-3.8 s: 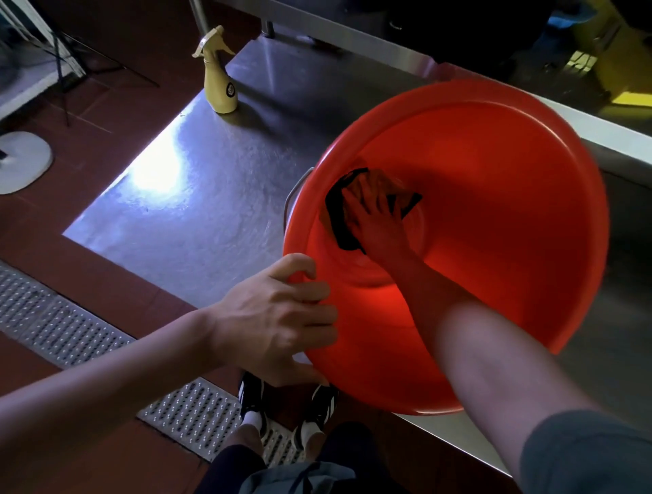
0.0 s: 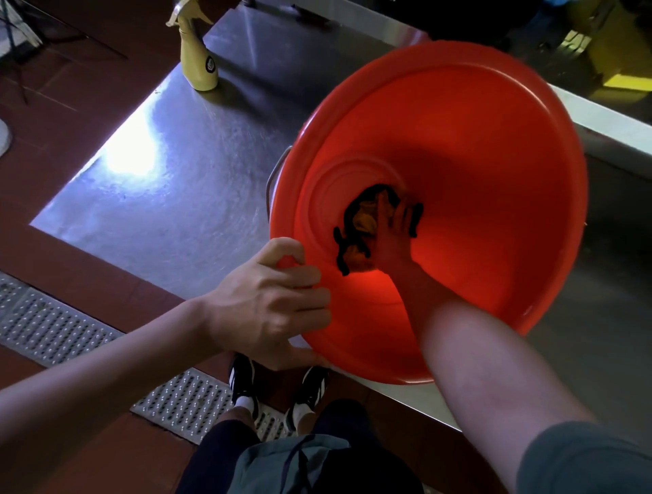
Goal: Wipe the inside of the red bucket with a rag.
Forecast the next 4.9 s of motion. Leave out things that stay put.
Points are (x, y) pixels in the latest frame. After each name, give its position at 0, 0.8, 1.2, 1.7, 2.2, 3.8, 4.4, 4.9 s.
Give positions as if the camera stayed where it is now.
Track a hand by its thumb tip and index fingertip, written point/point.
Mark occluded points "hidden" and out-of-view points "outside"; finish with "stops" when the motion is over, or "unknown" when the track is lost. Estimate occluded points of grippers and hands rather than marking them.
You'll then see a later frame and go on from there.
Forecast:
red plastic bucket: (428, 212) (425, 224) (418, 217) (439, 221) (430, 228) (437, 208) (429, 204) (435, 217)
yellow and black rag: (373, 226) (368, 234) (368, 228) (366, 235) (349, 240) (376, 188) (360, 228) (347, 239)
left hand: (338, 348)/(303, 321) (333, 347)/(297, 318) (332, 345)/(293, 320) (353, 348)/(318, 318) (340, 347)/(305, 316) (342, 331)/(308, 307) (350, 334)/(313, 308) (347, 342)/(312, 311)
right hand: (362, 239)/(386, 200) (354, 278)/(335, 245) (360, 258)/(339, 233) (361, 239)/(369, 207) (359, 254)/(349, 213) (353, 195)/(369, 157) (334, 239)/(365, 210) (340, 262)/(339, 247)

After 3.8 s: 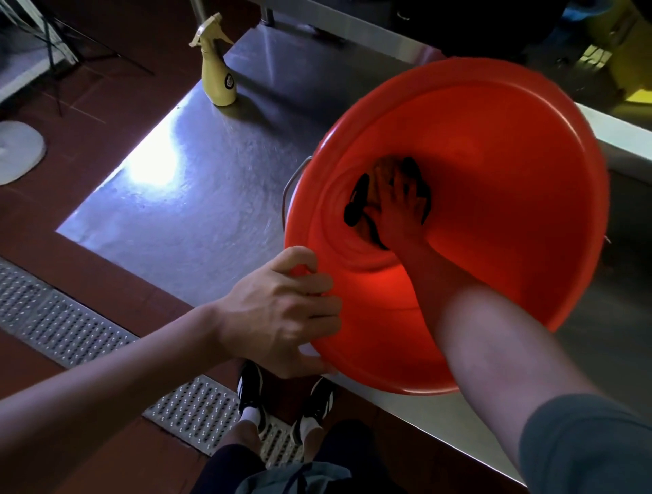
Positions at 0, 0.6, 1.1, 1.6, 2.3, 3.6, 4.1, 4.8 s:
red plastic bucket: (446, 226) (438, 223) (444, 236) (454, 274) (456, 256) hidden hidden (425, 205)
yellow and black rag: (387, 202) (371, 241) (357, 252) (383, 270) (394, 249) hidden hidden (350, 196)
left hand: (347, 348)/(313, 322) (356, 353)/(318, 324) (352, 360)/(317, 327) (339, 383)/(311, 351) (355, 368)/(322, 338) unknown
right hand: (364, 209)/(380, 171) (344, 252)/(376, 223) (349, 275)/(349, 260) (389, 279)/(383, 271) (376, 275)/(392, 249) unknown

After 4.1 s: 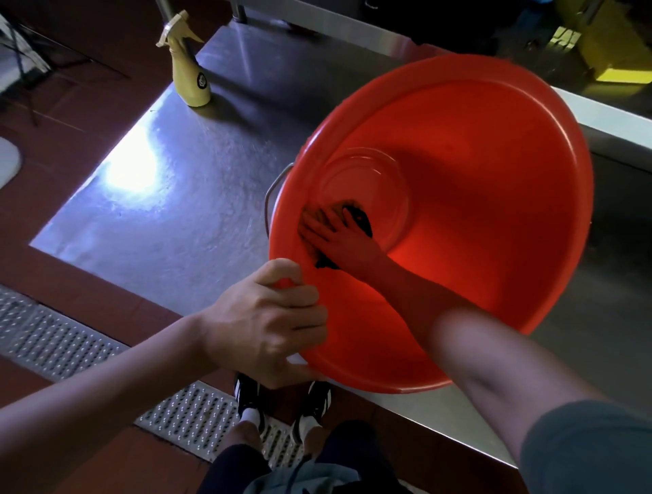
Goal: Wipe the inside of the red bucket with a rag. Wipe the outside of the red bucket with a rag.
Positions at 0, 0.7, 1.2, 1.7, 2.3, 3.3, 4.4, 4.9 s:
red plastic bucket: hidden (396, 195) (403, 195) (409, 202) (414, 221) (392, 213) (333, 193) (262, 185)
yellow and black rag: hidden (330, 191) (330, 190) (373, 193) (360, 234) (343, 239) (321, 240) (344, 204)

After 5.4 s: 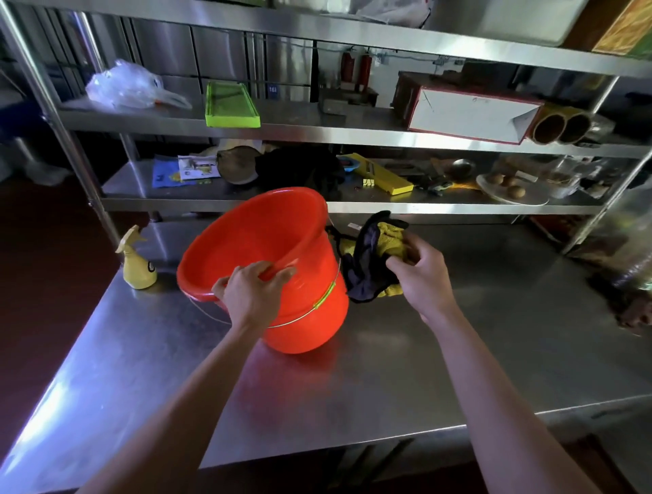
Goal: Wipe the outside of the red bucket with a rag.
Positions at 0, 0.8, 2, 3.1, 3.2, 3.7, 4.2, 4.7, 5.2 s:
red plastic bucket: (277, 271) (350, 289) (331, 305) (332, 312) (335, 307) (337, 309) (332, 304) (334, 302) (338, 300)
yellow and black rag: (372, 257) (330, 267) (320, 291) (320, 299) (324, 296) (335, 274) (305, 253) (335, 276) (347, 310)
left hand: (291, 262)/(278, 283) (292, 284)/(305, 286) (274, 285)/(291, 292) (278, 264)/(292, 275) (284, 273)/(298, 280) (288, 285)/(298, 284) (284, 279)/(297, 281) (285, 264)/(295, 274) (280, 266)/(286, 286)
right hand: (390, 259)/(386, 247) (327, 283)/(319, 253) (298, 296)/(304, 277) (297, 304)/(303, 281) (303, 297)/(308, 279) (321, 270)/(323, 255) (299, 247)/(297, 228) (328, 271)/(332, 258) (331, 317)/(345, 288)

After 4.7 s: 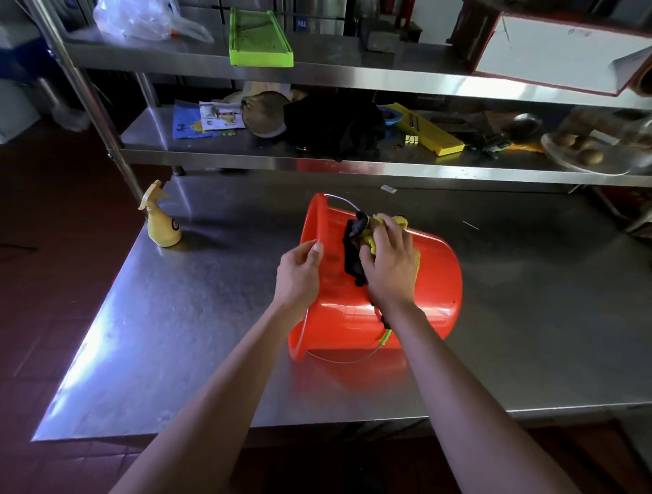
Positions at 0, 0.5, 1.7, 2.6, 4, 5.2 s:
red plastic bucket: (373, 283) (377, 281) (380, 284) (393, 279) (387, 277) (391, 261)
yellow and black rag: (375, 253) (386, 292) (415, 262) (378, 256) (433, 268) (391, 258)
left hand: (320, 238)/(330, 247) (313, 238)/(319, 261) (315, 245)/(327, 264) (318, 238)/(340, 249) (312, 226)/(323, 252) (339, 279)/(339, 305)
right hand: (367, 247)/(372, 231) (367, 297)/(385, 267) (405, 251)/(410, 228) (355, 263)/(349, 238) (415, 269)/(420, 251) (373, 264)/(372, 241)

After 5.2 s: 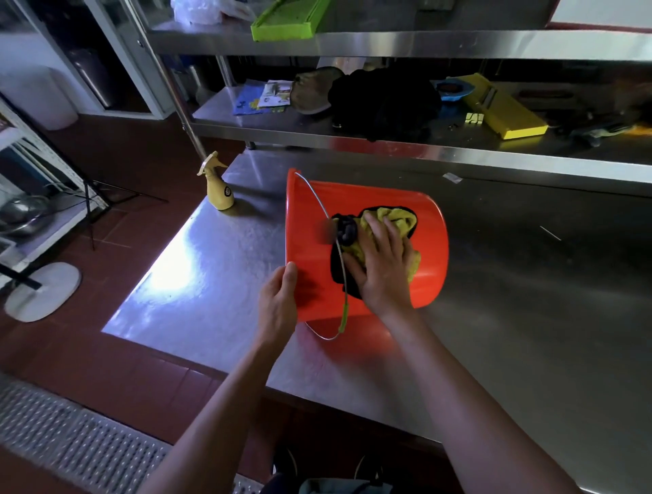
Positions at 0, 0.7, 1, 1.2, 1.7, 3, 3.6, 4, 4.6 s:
red plastic bucket: (363, 251) (357, 258) (357, 254) (356, 253) (358, 250) (356, 255) (354, 253) (355, 249) (347, 243)
yellow and black rag: (373, 249) (420, 250) (413, 260) (412, 257) (389, 256) (392, 259) (406, 255) (367, 258) (343, 270)
left hand: (291, 257)/(301, 284) (289, 211)/(305, 236) (289, 203)/(300, 227) (290, 201)/(302, 222) (291, 191)/(303, 219) (284, 206)/(295, 241) (295, 243)/(305, 262) (290, 251)/(308, 264) (292, 219)/(318, 236)
right hand: (346, 251)/(357, 227) (400, 246)/(411, 230) (392, 264)/(401, 246) (386, 256)/(397, 242) (383, 253)/(381, 230) (379, 253)/(388, 231) (405, 249)/(409, 236) (355, 253)/(363, 232) (334, 275)/(352, 246)

